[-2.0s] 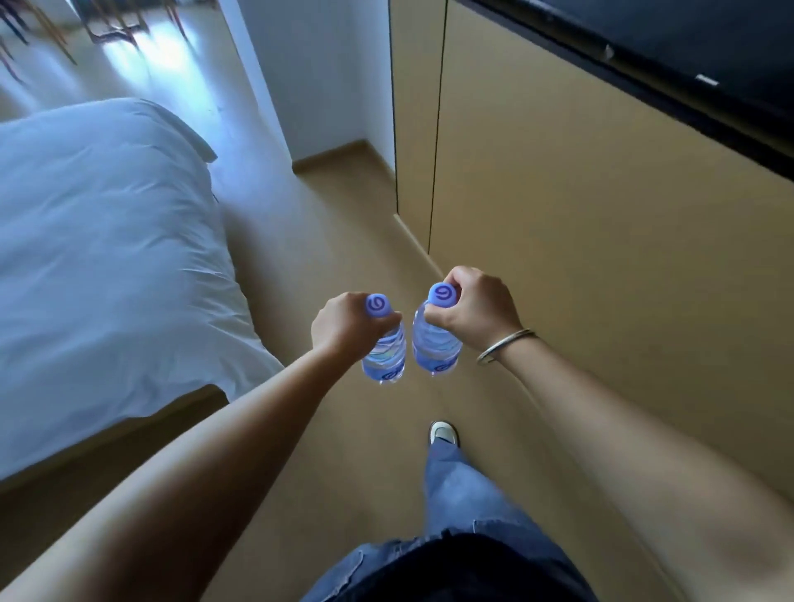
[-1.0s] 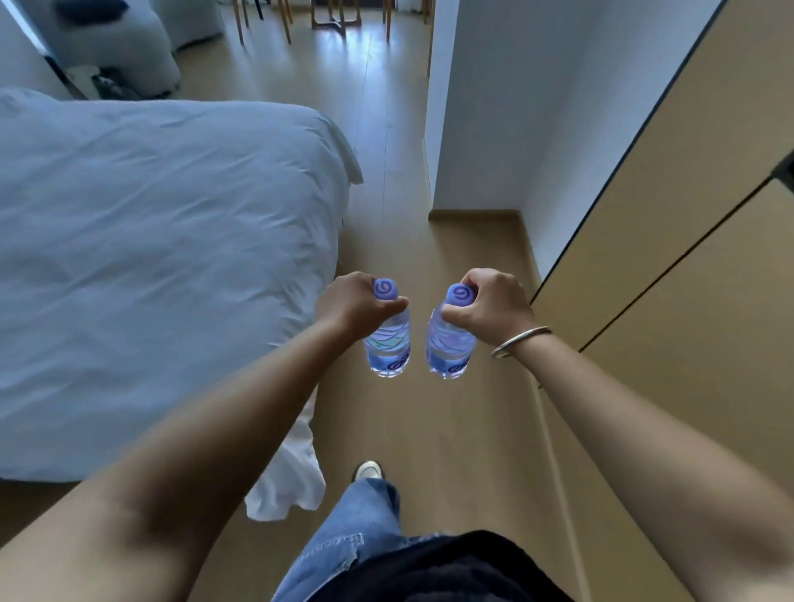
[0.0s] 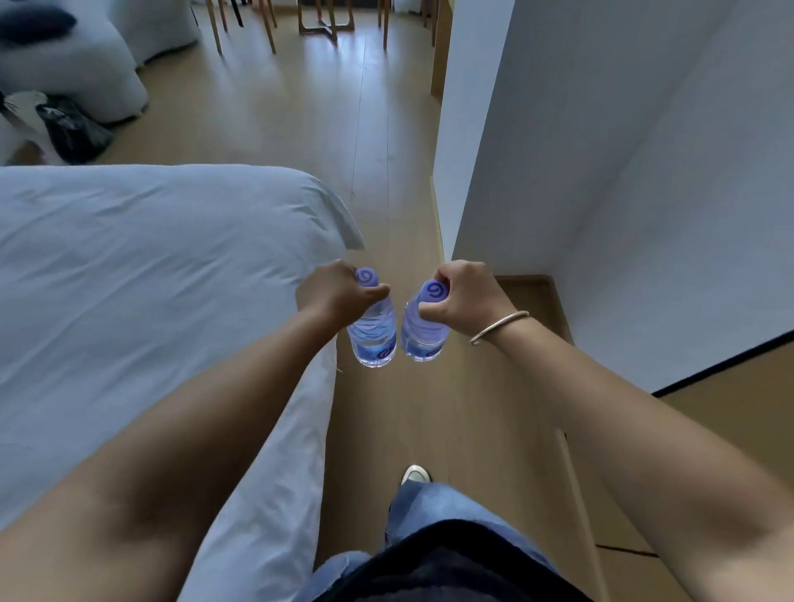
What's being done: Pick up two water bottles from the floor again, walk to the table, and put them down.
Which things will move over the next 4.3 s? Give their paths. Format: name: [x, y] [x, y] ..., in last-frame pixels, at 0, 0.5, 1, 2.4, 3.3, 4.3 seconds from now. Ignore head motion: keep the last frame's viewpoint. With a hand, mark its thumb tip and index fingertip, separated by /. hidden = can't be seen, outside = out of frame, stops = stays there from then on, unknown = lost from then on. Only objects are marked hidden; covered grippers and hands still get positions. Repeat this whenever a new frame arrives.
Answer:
clear water bottle with blue cap: [371, 320] [371, 197] [350, 89] outside outside outside
clear water bottle with blue cap: [427, 323] [426, 210] [386, 106] outside outside outside
left hand: [386, 280]/[350, 300] [380, 163]/[359, 178] [362, 68]/[343, 73] outside outside outside
right hand: [422, 303]/[440, 295] [421, 181]/[436, 181] [387, 83]/[398, 84] outside outside outside

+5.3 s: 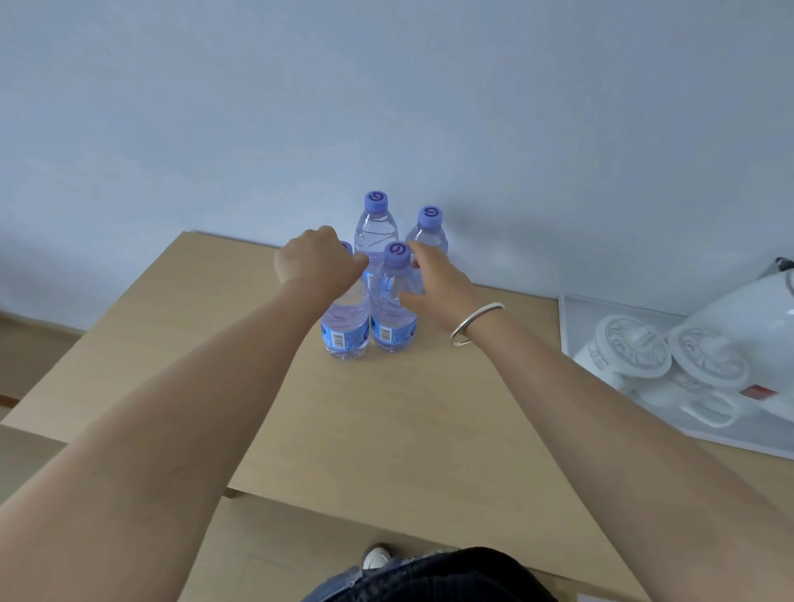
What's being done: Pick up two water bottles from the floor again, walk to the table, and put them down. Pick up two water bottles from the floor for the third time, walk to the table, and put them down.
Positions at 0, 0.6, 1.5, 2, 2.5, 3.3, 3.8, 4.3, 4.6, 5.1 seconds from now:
left hand: [349, 253]/[330, 259] [373, 282]/[330, 304] outside outside outside unknown
right hand: [400, 291]/[402, 248] [495, 411]/[494, 371] outside outside unknown

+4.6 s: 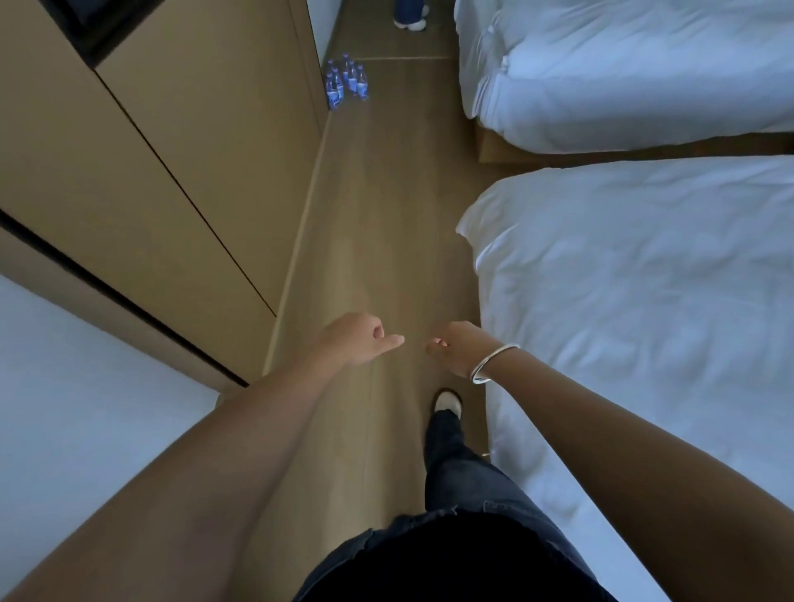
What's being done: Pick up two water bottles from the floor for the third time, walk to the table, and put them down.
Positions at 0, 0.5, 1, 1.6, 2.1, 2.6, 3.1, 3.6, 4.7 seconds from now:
left hand: [401, 336]/[376, 344] [411, 195]/[393, 204] [369, 122]/[356, 131] [337, 66]/[328, 75] [351, 17]/[344, 22] outside/[347, 0] outside outside [354, 65]/[348, 66]
right hand: [433, 341]/[447, 357] [426, 197]/[431, 208] [390, 125]/[394, 133] [363, 67]/[367, 75] [374, 17]/[377, 25] outside/[376, 1] outside outside [363, 62]/[366, 63]

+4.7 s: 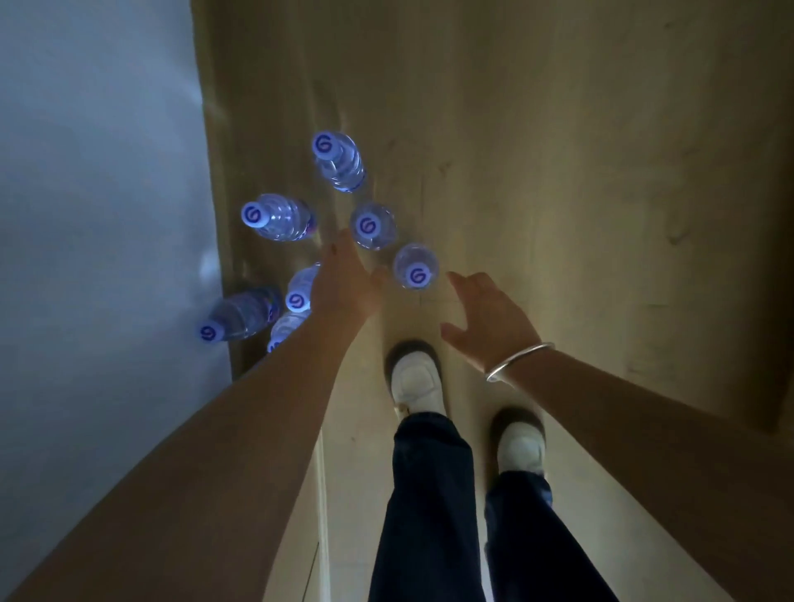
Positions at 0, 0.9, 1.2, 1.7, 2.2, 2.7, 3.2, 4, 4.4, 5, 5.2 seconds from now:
clear water bottle with blue cap: [372, 226] [388, 259] [420, 317] [662, 490] outside outside hidden outside outside outside outside
clear water bottle with blue cap: [416, 267] [434, 293] [512, 375] [783, 587] outside outside outside outside outside outside outside
left hand: [382, 262]/[348, 229] [407, 273]/[384, 234] [444, 341]/[423, 281] outside/[727, 438] unknown
right hand: [443, 322]/[446, 267] [427, 312]/[429, 263] [505, 399]/[514, 332] outside unknown

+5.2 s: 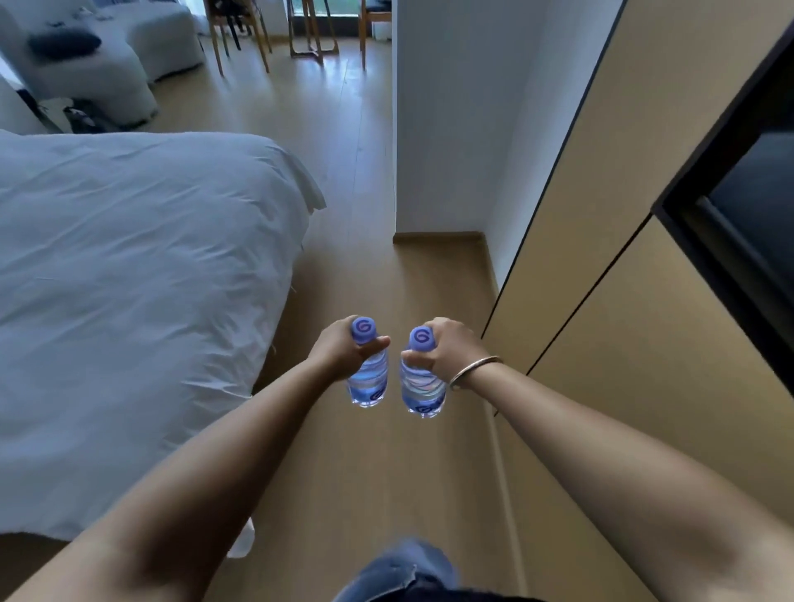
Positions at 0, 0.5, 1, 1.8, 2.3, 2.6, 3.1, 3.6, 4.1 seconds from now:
clear water bottle with blue cap: [366, 365] [371, 270] [380, 186] [328, 101] [321, 70] [317, 53] [301, 24] [312, 18] outside
clear water bottle with blue cap: [423, 374] [420, 268] [412, 188] [357, 106] [345, 78] [340, 66] [321, 37] [329, 21] [352, 1]
left hand: [389, 338]/[372, 341] [387, 244]/[375, 250] [390, 165]/[380, 172] [338, 84]/[330, 89] [329, 56]/[322, 60] [325, 41]/[319, 42] [310, 16]/[300, 11] [320, 8]/[313, 9] outside
right hand: [402, 352]/[419, 351] [403, 244]/[418, 247] [399, 166]/[410, 169] [346, 84]/[356, 90] [335, 57]/[343, 64] [331, 46]/[338, 51] [313, 18]/[322, 24] [323, 5]/[330, 4] outside

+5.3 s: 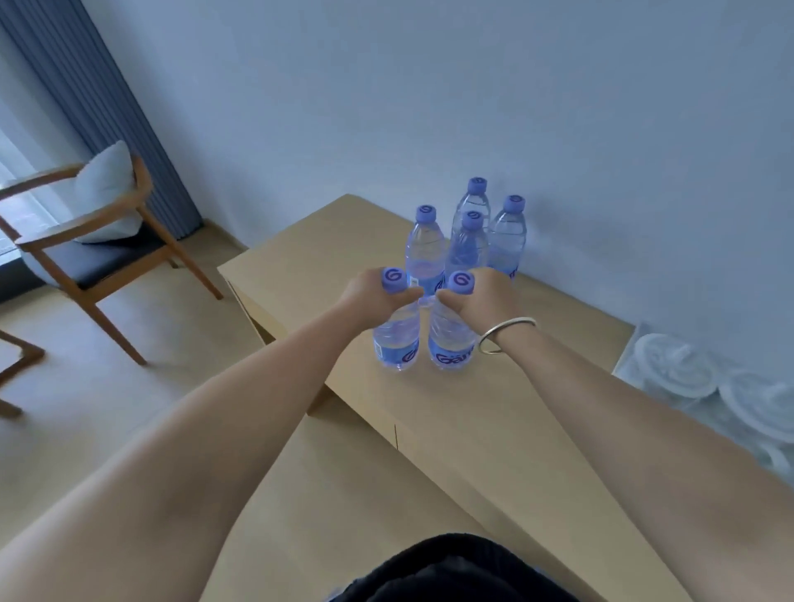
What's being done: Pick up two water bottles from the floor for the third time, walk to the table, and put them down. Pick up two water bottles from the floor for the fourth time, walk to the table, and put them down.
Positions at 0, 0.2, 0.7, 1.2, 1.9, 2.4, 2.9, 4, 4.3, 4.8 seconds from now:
clear water bottle with blue cap: [397, 323] [415, 297] [422, 293] [425, 293] [425, 293] hidden hidden hidden hidden hidden
clear water bottle with blue cap: [453, 324] [465, 308] [463, 304] [467, 305] [467, 305] hidden hidden hidden hidden hidden
left hand: [419, 289]/[388, 293] [437, 266]/[415, 274] [445, 268]/[423, 264] [423, 347]/[406, 320] outside unknown
right hand: [441, 292]/[472, 298] [458, 274]/[482, 285] [453, 274]/[466, 277] [466, 312]/[500, 315] outside unknown

